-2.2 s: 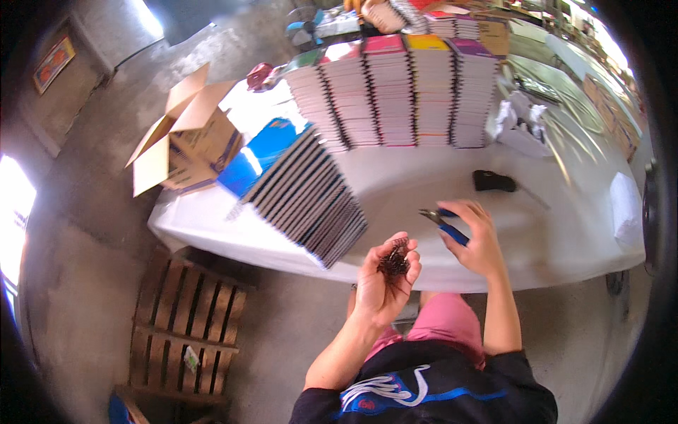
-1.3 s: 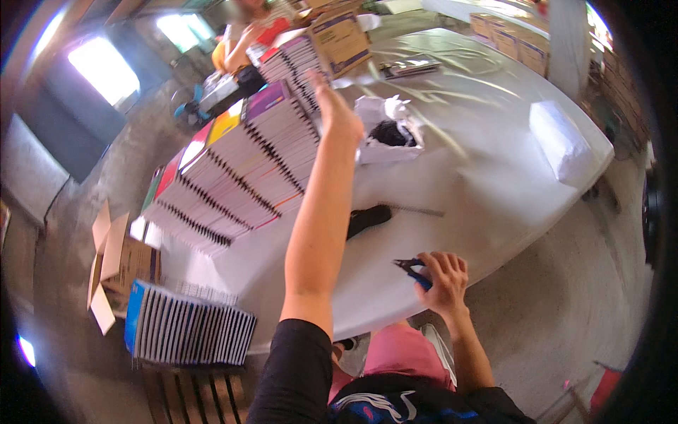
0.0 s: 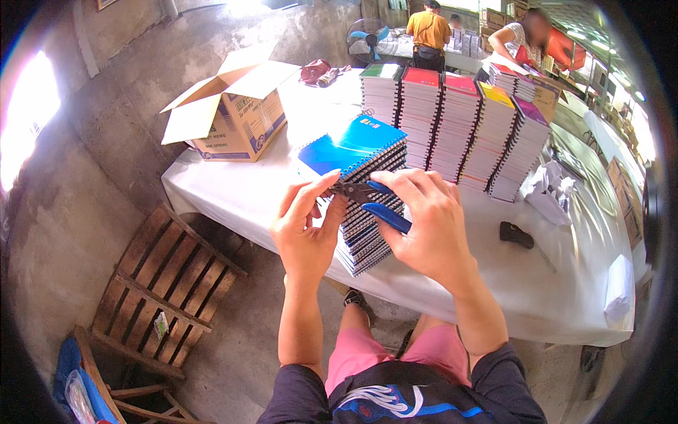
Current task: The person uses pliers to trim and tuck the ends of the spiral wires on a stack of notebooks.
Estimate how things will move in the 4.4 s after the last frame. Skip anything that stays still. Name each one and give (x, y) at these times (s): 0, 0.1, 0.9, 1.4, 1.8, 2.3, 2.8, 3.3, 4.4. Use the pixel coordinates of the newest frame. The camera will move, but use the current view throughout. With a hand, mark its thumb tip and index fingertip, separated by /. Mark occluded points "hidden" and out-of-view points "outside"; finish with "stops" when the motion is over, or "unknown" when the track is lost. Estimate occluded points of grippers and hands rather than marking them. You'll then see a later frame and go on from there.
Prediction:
blue-handled pliers: (371, 201) (372, 202) (471, 208) (529, 295) (530, 293) (393, 298) (370, 290) stops
short piece of black spiral wire: (327, 193) (327, 193) (509, 200) (550, 204) hidden hidden hidden hidden hidden
left hand: (343, 197)/(333, 172) (340, 198)/(333, 172) (342, 243)/(332, 224) (556, 210)/(554, 199) (564, 229)/(570, 208) (327, 292)/(343, 288) (338, 276)/(348, 278) (340, 278)/(345, 279) (338, 277)/(342, 277)
right hand: (386, 221)/(381, 179) (385, 221)/(381, 180) (463, 222)/(469, 191) (526, 304)/(539, 288) (526, 303)/(542, 285) (398, 309)/(397, 288) (372, 303)/(371, 283) stops

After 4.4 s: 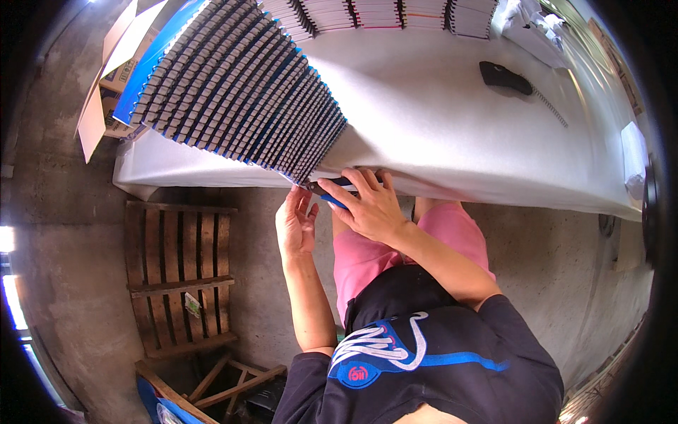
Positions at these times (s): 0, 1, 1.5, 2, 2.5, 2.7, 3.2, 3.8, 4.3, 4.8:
blue-handled pliers: (326, 191) (326, 192) (326, 193) (322, 187) (325, 184) (322, 185) (322, 182) (321, 185) (316, 183) (313, 177)
left hand: (291, 189)/(298, 185) (286, 187)/(297, 182) (278, 190)/(296, 187) (278, 187)/(297, 187) stops
right hand: (337, 206)/(323, 182) (332, 205)/(320, 178) (331, 206)/(324, 180) (330, 203)/(318, 180) (333, 198)/(323, 170) (330, 201)/(317, 174) (330, 196)/(321, 168) (326, 198)/(319, 171) (319, 197)/(309, 178) (319, 193)/(311, 165)

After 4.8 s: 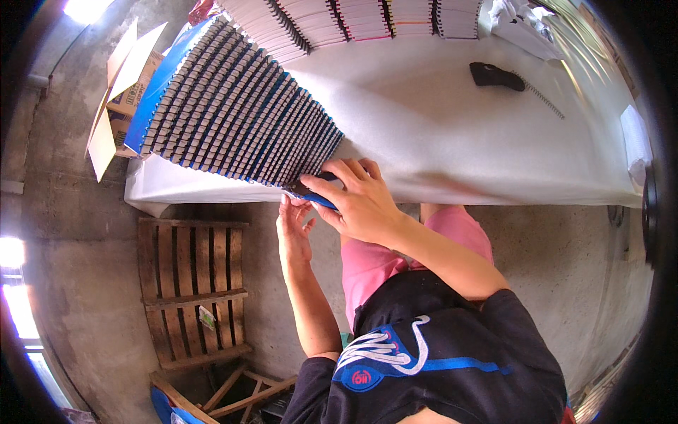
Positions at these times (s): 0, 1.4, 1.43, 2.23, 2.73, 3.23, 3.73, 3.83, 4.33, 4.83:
blue-handled pliers: (312, 191) (306, 192) (306, 192) (309, 201) (299, 188) (302, 187) (293, 188) (291, 191) (288, 183) (288, 191)
left hand: (281, 199)/(301, 193) (260, 191)/(263, 190) (262, 189)/(263, 188) (263, 187)/(265, 185) (257, 188)/(259, 184) (245, 185)/(258, 181) (248, 183)/(261, 180) (249, 182)/(261, 179) (245, 180)/(258, 180) (244, 178)/(259, 176)
right hand: (319, 206)/(310, 180) (311, 208)/(301, 181) (309, 210)/(300, 182) (301, 211)/(297, 196) (305, 202)/(292, 172) (308, 202)/(297, 171) (303, 204)/(288, 175) (297, 208)/(286, 179) (294, 201)/(282, 165) (289, 204)/(280, 176)

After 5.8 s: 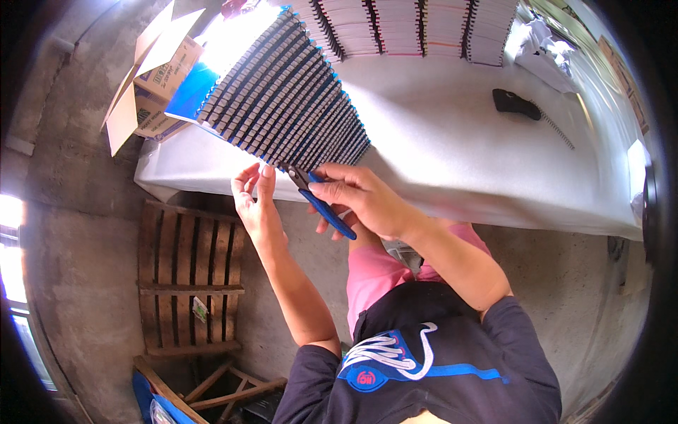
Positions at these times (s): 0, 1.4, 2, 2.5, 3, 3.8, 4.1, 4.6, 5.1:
blue-handled pliers: (316, 196) (315, 184) (303, 178) (299, 166) (307, 168) (297, 162) (286, 165) (285, 158) (285, 154)
left hand: (265, 165)/(255, 166) (261, 160)/(238, 154) (252, 160)/(238, 150) (243, 155)/(224, 149) (241, 155)/(223, 148) (225, 149)/(217, 144) (230, 143)/(219, 142) (218, 142)/(202, 145) (206, 147)/(186, 151)
right hand: (315, 200)/(306, 191) (312, 194)/(303, 174) (303, 191)/(293, 162) (305, 183)/(295, 144) (304, 186)/(299, 149) (300, 178)/(295, 137) (291, 183)/(282, 147) (291, 172)/(283, 130) (286, 171)/(280, 133)

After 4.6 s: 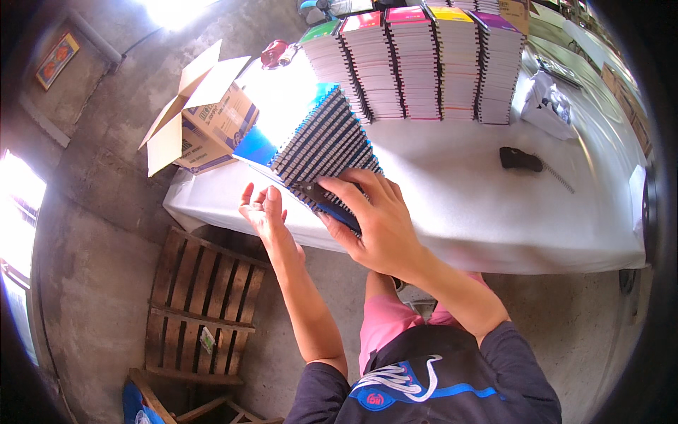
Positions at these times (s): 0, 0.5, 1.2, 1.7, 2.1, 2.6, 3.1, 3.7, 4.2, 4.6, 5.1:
blue-handled pliers: (332, 206) (333, 203) (330, 197) (326, 198) (333, 190) (319, 195) (465, 177) (485, 186) stops
stack of blue spiral notebooks: (312, 148) (312, 148) (312, 148) (312, 148) (312, 148) (312, 148) (312, 148) (335, 162) (373, 147) (374, 149) (369, 156)
left hand: (271, 186)/(251, 186) (260, 188)/(235, 188) (245, 153)/(248, 139) (248, 152)/(248, 140) (251, 151)/(249, 139) (254, 154)/(251, 142) (225, 164)/(240, 143) (336, 195)/(346, 193) (352, 212)/(347, 229) (358, 240)/(322, 221) (359, 245)/(349, 244)
right hand: (331, 218)/(329, 184) (329, 217)/(326, 186) (328, 212)/(326, 190) (320, 210)/(317, 195) (329, 205)/(329, 167) (318, 206)/(312, 185) (460, 188)/(467, 170) (388, 197)/(387, 188) (407, 141)/(390, 143) (424, 204)/(424, 178) (405, 223)/(399, 201)

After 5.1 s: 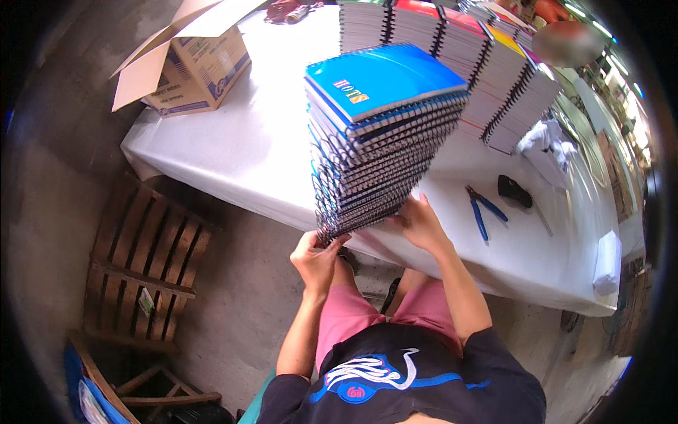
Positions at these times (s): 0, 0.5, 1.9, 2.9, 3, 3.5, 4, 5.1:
blue-handled pliers: (481, 208) (481, 208) (481, 208) (481, 208) (481, 208) (481, 208) (460, 204) (359, 254)
stack of blue spiral notebooks: (376, 143) (357, 142) (310, 143) (337, 136) (334, 138) (364, 156) stops
left hand: (341, 235)/(329, 232) (280, 227)/(292, 207) (292, 184)/(284, 169) (289, 145)/(297, 144) (288, 142)/(298, 145) (243, 194)/(279, 167) (336, 240)/(332, 232) (331, 240)/(332, 233)
right hand: (391, 221)/(390, 197) (435, 177)/(414, 156) (419, 141)/(371, 129) (354, 245)/(343, 247) (347, 239)/(334, 242) (473, 227)/(489, 206) (454, 219)/(468, 193) (368, 267)/(366, 242)

